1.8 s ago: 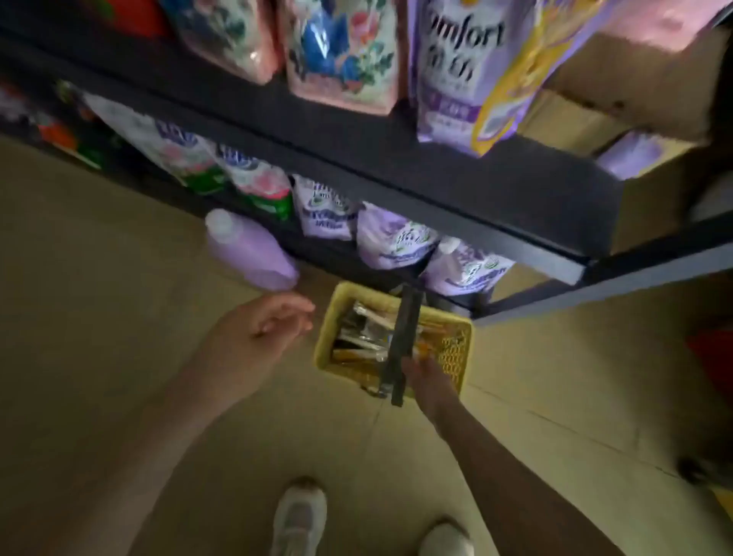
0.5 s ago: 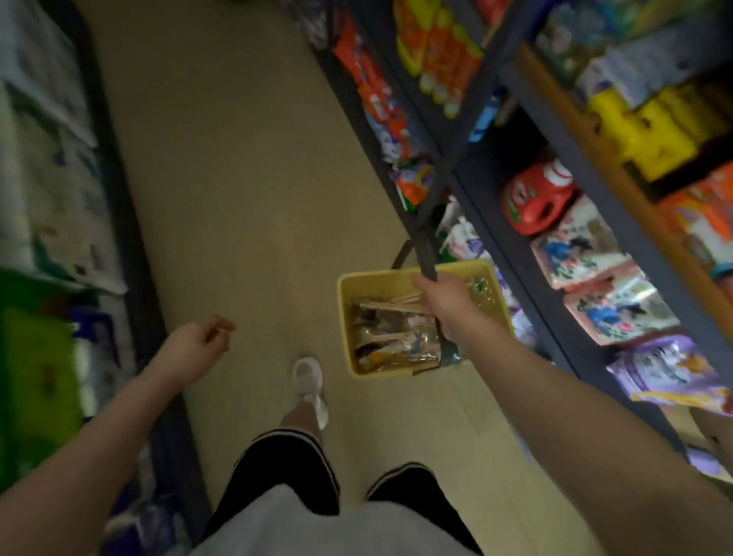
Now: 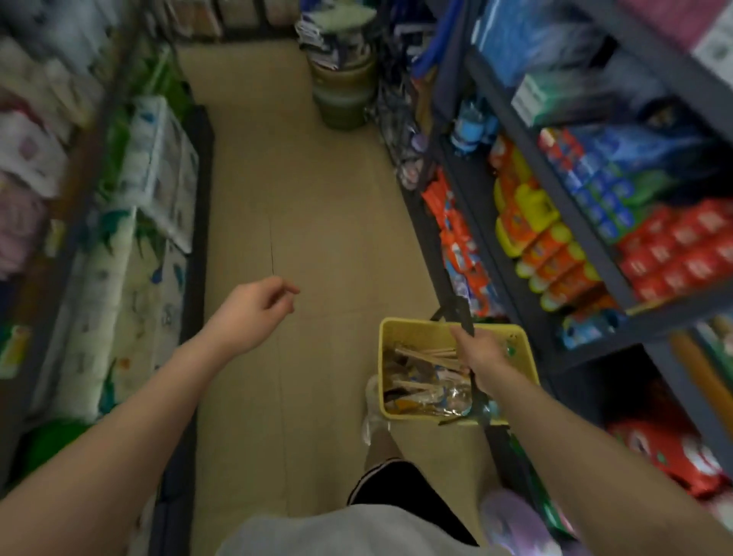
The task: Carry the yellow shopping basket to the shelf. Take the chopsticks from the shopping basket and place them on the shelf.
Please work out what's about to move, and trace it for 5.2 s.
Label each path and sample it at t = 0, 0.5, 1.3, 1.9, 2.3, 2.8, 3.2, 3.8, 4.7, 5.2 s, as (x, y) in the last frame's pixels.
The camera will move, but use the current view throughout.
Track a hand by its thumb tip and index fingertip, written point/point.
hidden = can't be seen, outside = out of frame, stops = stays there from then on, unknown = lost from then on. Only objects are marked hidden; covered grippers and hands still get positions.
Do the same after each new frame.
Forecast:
yellow shopping basket: (456, 371) (419, 156) (375, 47) outside outside outside outside outside outside outside
bunch of packaged wooden chopsticks: (433, 358) (433, 358) (433, 358) (433, 358) (433, 358) (433, 358) (433, 358) (433, 358) (433, 358) (359, 15)
left hand: (291, 292)/(299, 287) (271, 164)/(273, 169) outside outside outside outside outside outside outside outside
right hand: (454, 326)/(456, 342) (412, 126)/(412, 132) (373, 25)/(373, 29) outside outside outside outside outside (351, 8)/(366, 14) (361, 12)/(364, 21)

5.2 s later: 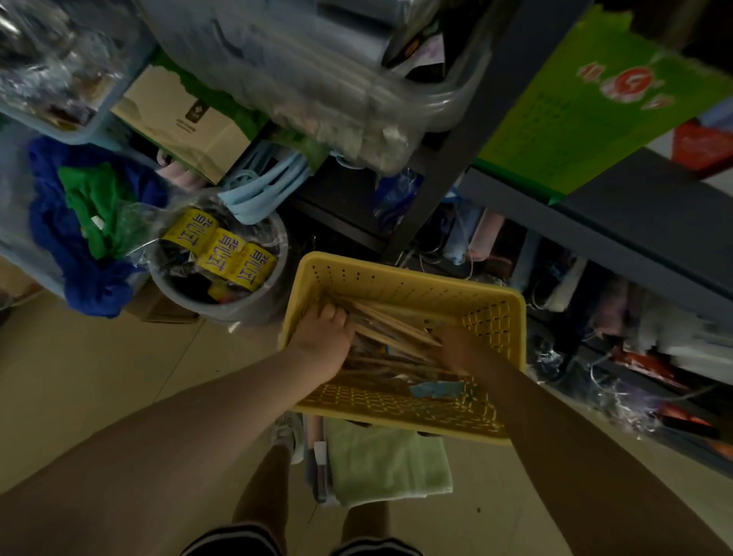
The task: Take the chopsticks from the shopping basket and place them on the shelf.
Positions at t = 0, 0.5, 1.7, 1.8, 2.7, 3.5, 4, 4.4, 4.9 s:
bunch of packaged wooden chopsticks: (401, 334) (395, 348) outside outside outside hidden hidden hidden hidden
spoon pack with yellow and blue card: hidden hidden hidden hidden hidden hidden (378, 338) (448, 314) (435, 323)
pair of yellow-card spoon packs: hidden hidden hidden hidden hidden hidden hidden (403, 351) (386, 342)
left hand: (340, 349)/(352, 311) (344, 339)/(346, 325) unknown
right hand: (428, 348)/(427, 338) (405, 384)/(409, 345) unknown

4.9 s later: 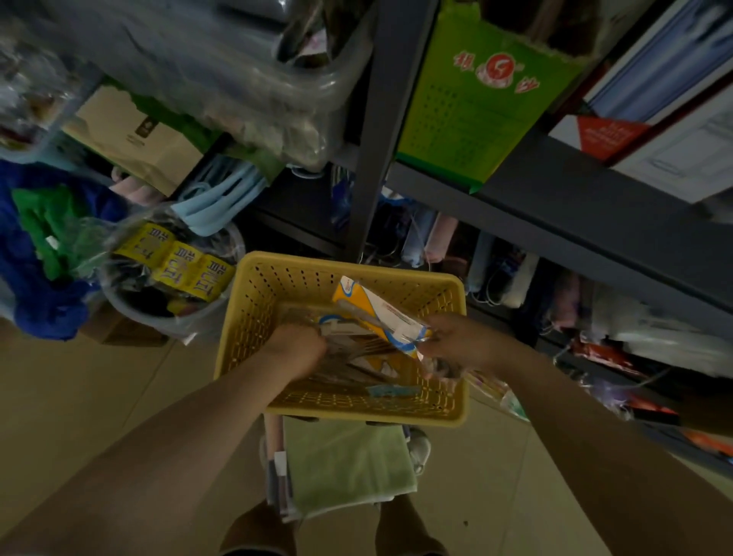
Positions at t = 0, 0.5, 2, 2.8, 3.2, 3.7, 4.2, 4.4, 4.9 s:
single chopstick pack with green tag: (487, 386) (508, 405) hidden outside outside stops
spoon pack with yellow and blue card: (389, 321) (442, 282) hidden outside stops
pair of yellow-card spoon packs: (344, 344) (314, 341) hidden outside stops
left hand: (315, 349)/(316, 345) (316, 272)/(315, 287) unknown
right hand: (418, 349)/(408, 336) (457, 344)/(444, 322) unknown

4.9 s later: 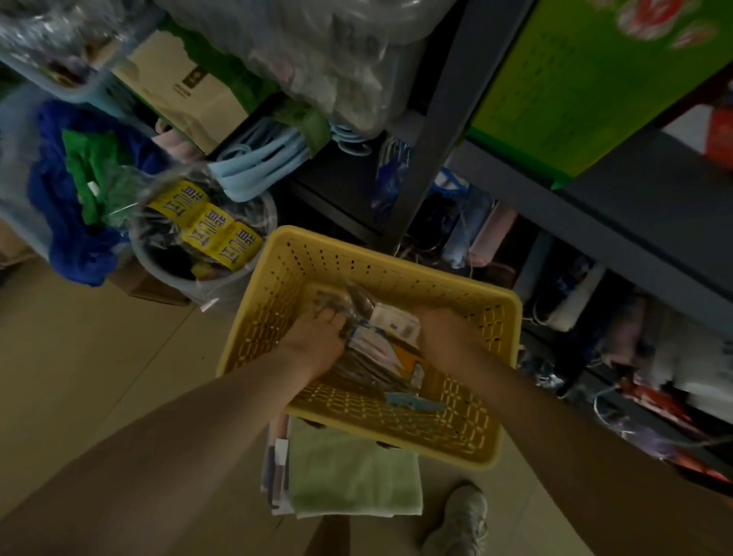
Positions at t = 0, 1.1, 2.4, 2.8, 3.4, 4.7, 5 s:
bunch of packaged spoons with blue and yellow tags: hidden (385, 373) (385, 373) (385, 373) (356, 342) (428, 339) (419, 335)

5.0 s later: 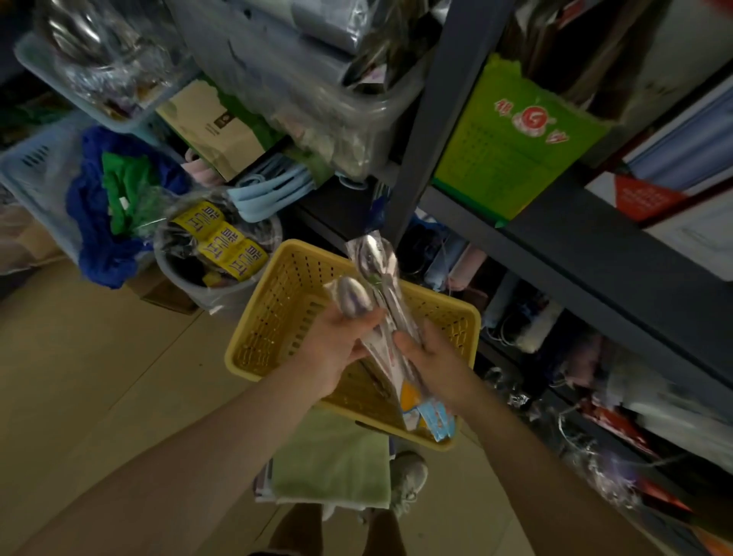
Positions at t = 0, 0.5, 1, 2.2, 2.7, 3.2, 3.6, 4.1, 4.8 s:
bunch of packaged spoons with blue and yellow tags: (392, 338) (313, 349) (287, 329) hidden hidden outside outside hidden hidden
single packaged spoon with blue tag: hidden (380, 382) (368, 359) hidden hidden hidden hidden hidden hidden
left hand: (383, 312)/(380, 309) (316, 303)/(301, 295) (295, 293)/(290, 298) unknown
right hand: (386, 328)/(386, 315) (367, 319)/(361, 344) (380, 353)/(376, 354) unknown

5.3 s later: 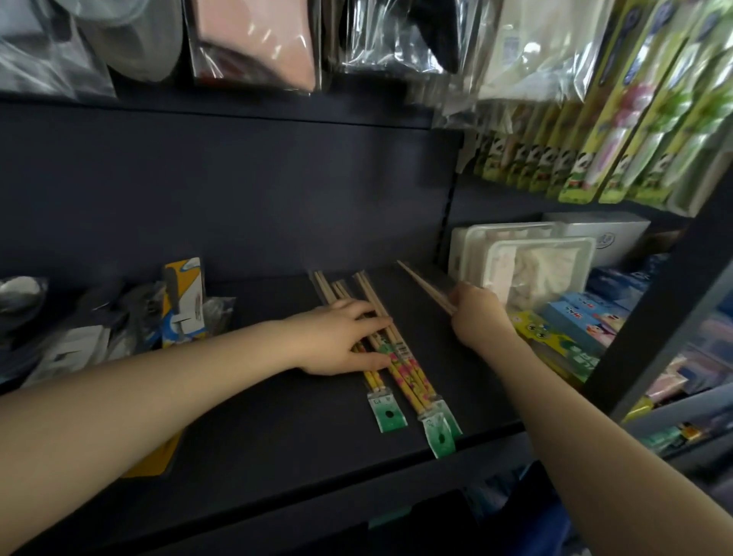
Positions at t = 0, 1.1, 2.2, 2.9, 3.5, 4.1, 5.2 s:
bunch of packaged wooden chopsticks: (403, 350) (449, 325) (437, 327) (448, 327) (456, 336) (457, 335) (444, 322)
single chopstick pack with green tag: (357, 350) (358, 346) (381, 359) (413, 342) (416, 346) (407, 346) (428, 336)
left hand: (392, 358)/(397, 315) (378, 314)/(396, 319) (381, 376)/(387, 326) (424, 356)/(432, 315) (425, 331)/(437, 324) (428, 320)/(436, 319) (439, 355)/(430, 333)
right hand: (460, 312)/(455, 295) (458, 325)/(455, 312) (431, 350)/(449, 348) (481, 329)/(482, 331) (484, 334)/(492, 335) (502, 327)/(492, 325) (448, 332)/(450, 318)

